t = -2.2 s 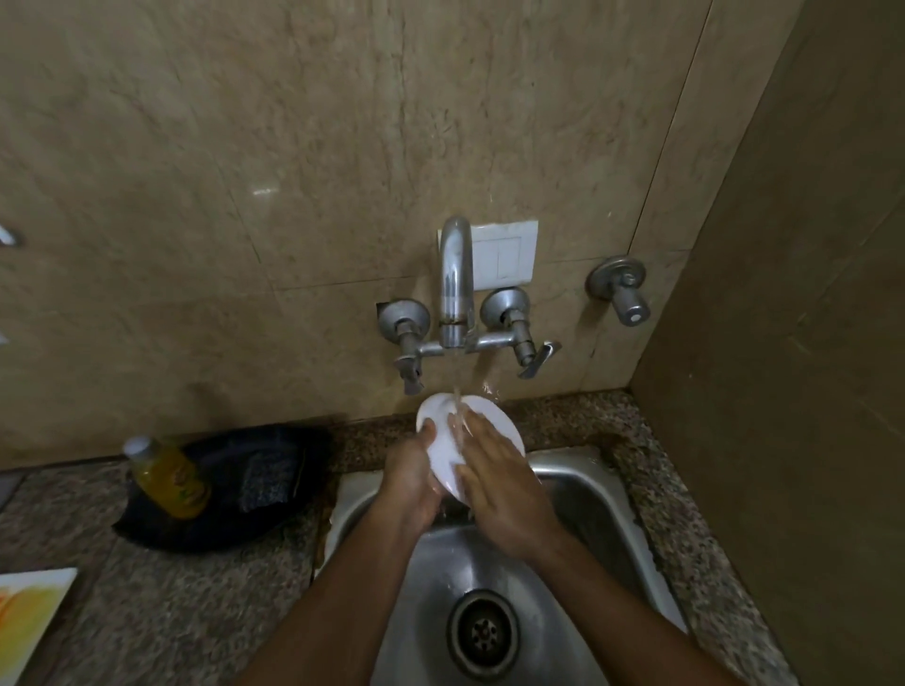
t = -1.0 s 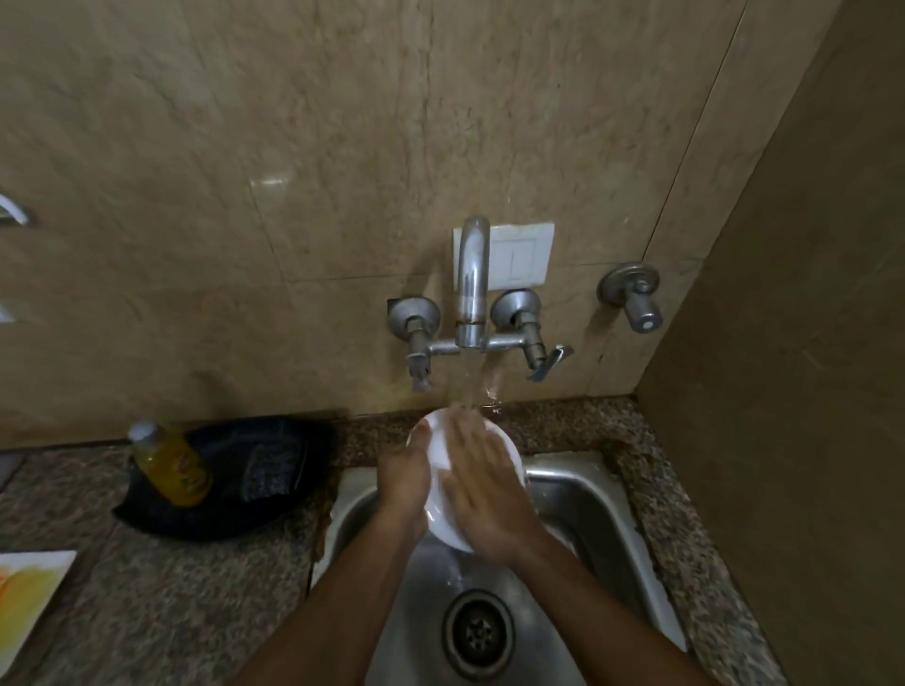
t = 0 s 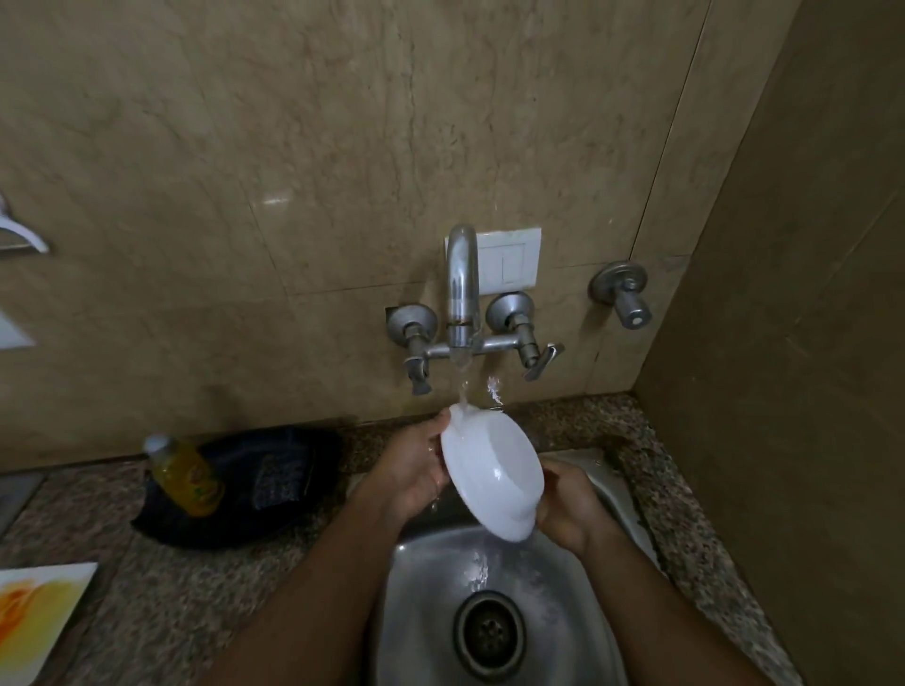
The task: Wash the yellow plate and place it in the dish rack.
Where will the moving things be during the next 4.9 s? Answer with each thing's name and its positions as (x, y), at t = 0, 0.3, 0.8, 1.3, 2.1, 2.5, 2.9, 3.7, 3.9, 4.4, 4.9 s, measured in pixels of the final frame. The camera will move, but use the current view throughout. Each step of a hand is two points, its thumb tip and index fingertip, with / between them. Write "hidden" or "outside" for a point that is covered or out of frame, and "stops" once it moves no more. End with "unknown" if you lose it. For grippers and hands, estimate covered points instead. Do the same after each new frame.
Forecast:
yellow-rimmed round plate: (492, 471) (465, 459) (443, 468) (460, 468) (487, 473) (495, 486) (516, 481) (479, 492) (475, 504) (442, 515) (435, 506)
left hand: (453, 419)/(468, 422) (408, 442)/(417, 445) (404, 455)/(421, 455) (402, 453)/(416, 451) (440, 474)/(450, 467) (432, 484)/(431, 464) (458, 451)/(471, 448) (420, 458)/(432, 464) (420, 463)/(431, 470) (395, 513)/(409, 473) (385, 527)/(386, 484)
right hand: (528, 463)/(506, 462) (514, 472)/(500, 463) (491, 459)/(479, 434) (514, 481)/(503, 453) (548, 442)/(506, 478) (542, 493)/(520, 470) (558, 484)/(550, 449) (531, 354)/(539, 381) (532, 350)/(544, 388) (525, 453)/(537, 423) (504, 498)/(486, 472)

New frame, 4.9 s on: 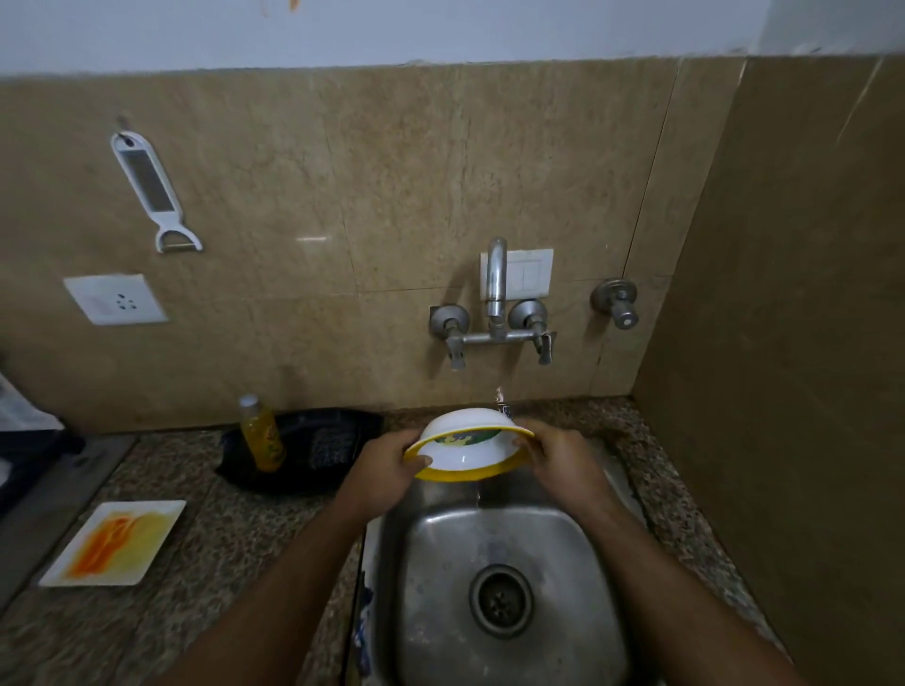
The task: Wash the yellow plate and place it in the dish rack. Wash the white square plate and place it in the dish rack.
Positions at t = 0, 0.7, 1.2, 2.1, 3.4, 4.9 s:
yellow-rimmed round plate: (468, 444) (470, 441) (468, 423) (452, 426) outside outside
left hand: (431, 456)/(431, 429) (426, 442)/(429, 428) (414, 425)/(420, 417) (403, 432)/(406, 411) outside outside
right hand: (521, 440)/(507, 421) (537, 468)/(514, 425) (528, 439)/(514, 401) (513, 440)/(500, 409) outside outside

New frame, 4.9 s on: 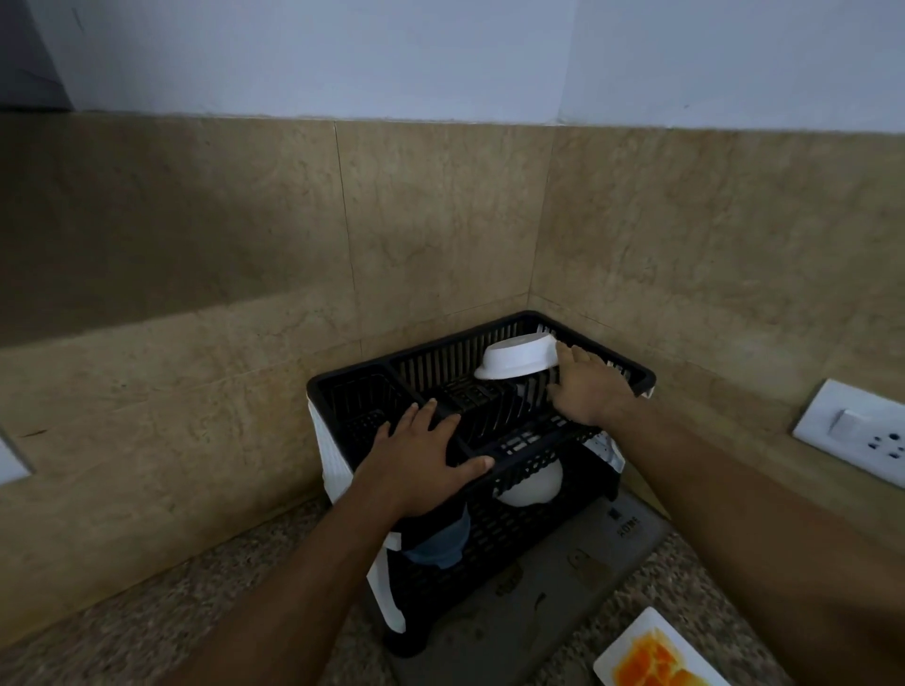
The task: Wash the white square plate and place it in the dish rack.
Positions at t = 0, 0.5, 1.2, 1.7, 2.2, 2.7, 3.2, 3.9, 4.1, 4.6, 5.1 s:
white square plate: (656, 661) (656, 661) outside outside outside hidden hidden hidden hidden hidden hidden
left hand: (489, 459)/(459, 409) (587, 538)/(572, 501) (612, 661)/(603, 672) outside outside outside unknown
right hand: (546, 381)/(563, 341) (703, 519)/(694, 535) outside outside unknown

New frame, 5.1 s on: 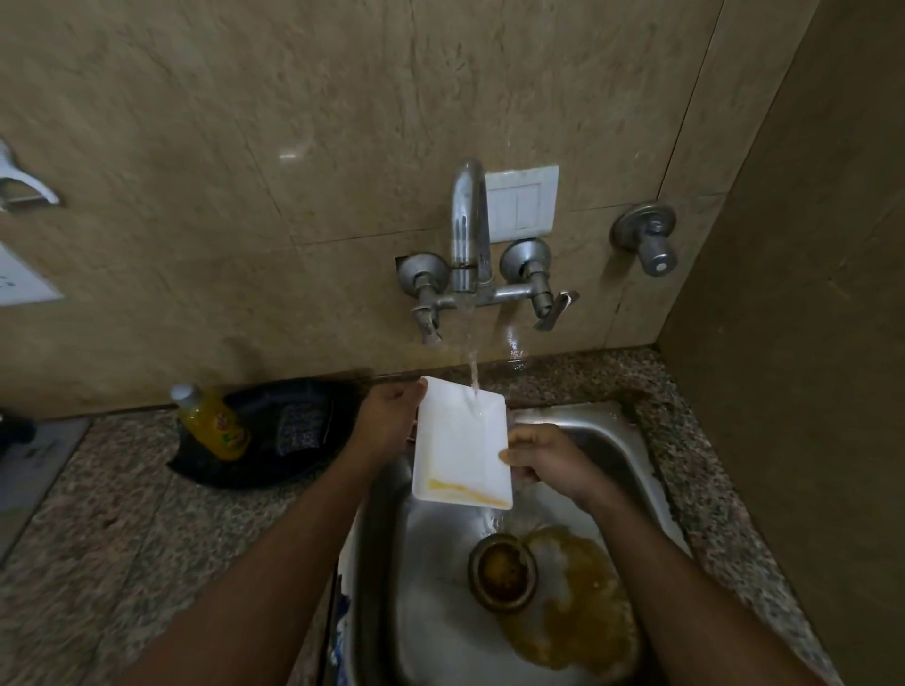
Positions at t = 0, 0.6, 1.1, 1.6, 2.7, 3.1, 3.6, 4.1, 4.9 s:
white square plate: (462, 443) (508, 426) (510, 437) (501, 441) (506, 445) (488, 443) (477, 443) (459, 433) (445, 422)
left hand: (423, 380)/(433, 394) (460, 383)/(470, 387) (469, 386)/(484, 393) (464, 389)/(486, 400) (468, 388)/(490, 403) (450, 382)/(470, 404) (440, 389)/(454, 410) (423, 376)/(440, 400) (412, 364)/(429, 386)
right hand: (503, 454)/(495, 454) (551, 429)/(543, 430) (554, 437)/(551, 401) (474, 463)/(472, 406) (473, 447)/(471, 392) (467, 453)/(463, 395) (468, 456)/(466, 400) (461, 464)/(463, 407) (463, 463)/(465, 407)

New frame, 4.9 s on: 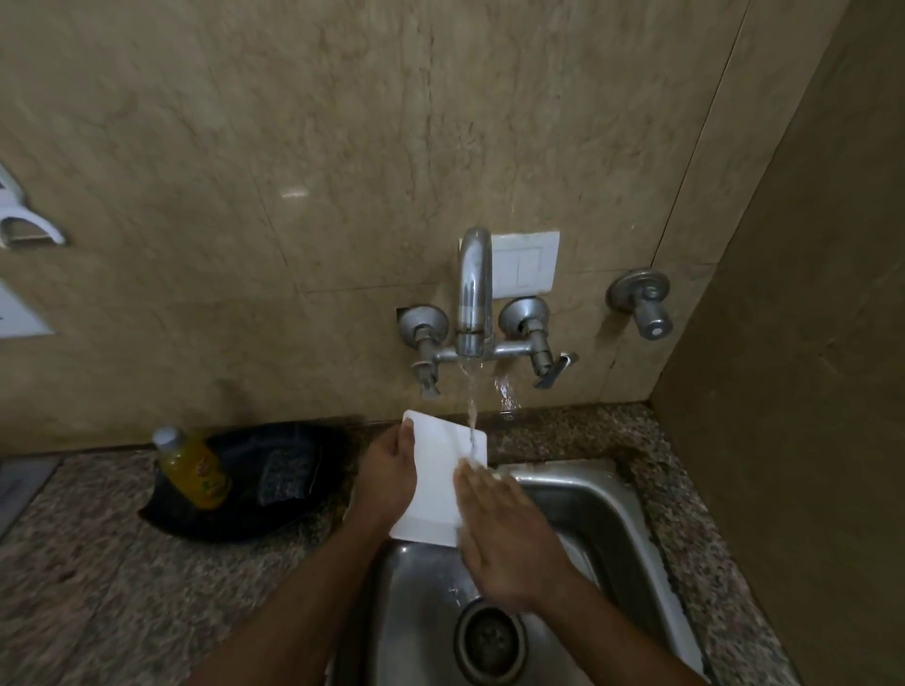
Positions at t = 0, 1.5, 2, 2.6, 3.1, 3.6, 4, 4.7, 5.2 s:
white square plate: (440, 480) (500, 447) (516, 448) (507, 442) (518, 478) (491, 487) (467, 491) (501, 519) (512, 461)
left hand: (409, 417)/(424, 440) (451, 396)/(466, 400) unknown
right hand: (457, 525)/(460, 463) (500, 550)/(477, 466) (505, 549)/(475, 473) (503, 530)/(482, 448) (484, 493)/(491, 433) (478, 508)/(471, 446) (472, 523)/(460, 468) (539, 509)/(523, 499) (549, 447)/(538, 446)

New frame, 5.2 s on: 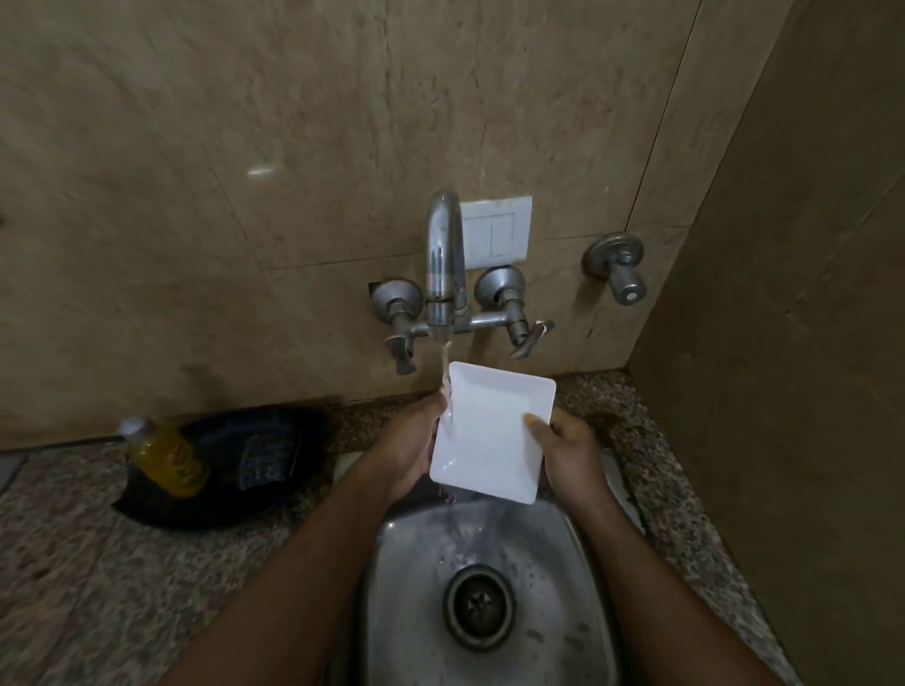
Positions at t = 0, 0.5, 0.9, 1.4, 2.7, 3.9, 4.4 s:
white square plate: (492, 431) (433, 477) (451, 471) (469, 459) (452, 444) (413, 466) (436, 445)
left hand: (451, 396)/(471, 407) (392, 422)/(414, 438) (384, 431)/(428, 487) (437, 434)/(449, 431) (423, 415)/(432, 411) (370, 441)/(383, 433) (383, 421)/(392, 421)
right hand: (528, 416)/(517, 416) (471, 458)/(456, 452) (486, 456)/(475, 443) (511, 498)/(485, 441) (452, 498)/(439, 443) (460, 433)/(439, 413) (466, 370)/(462, 388)

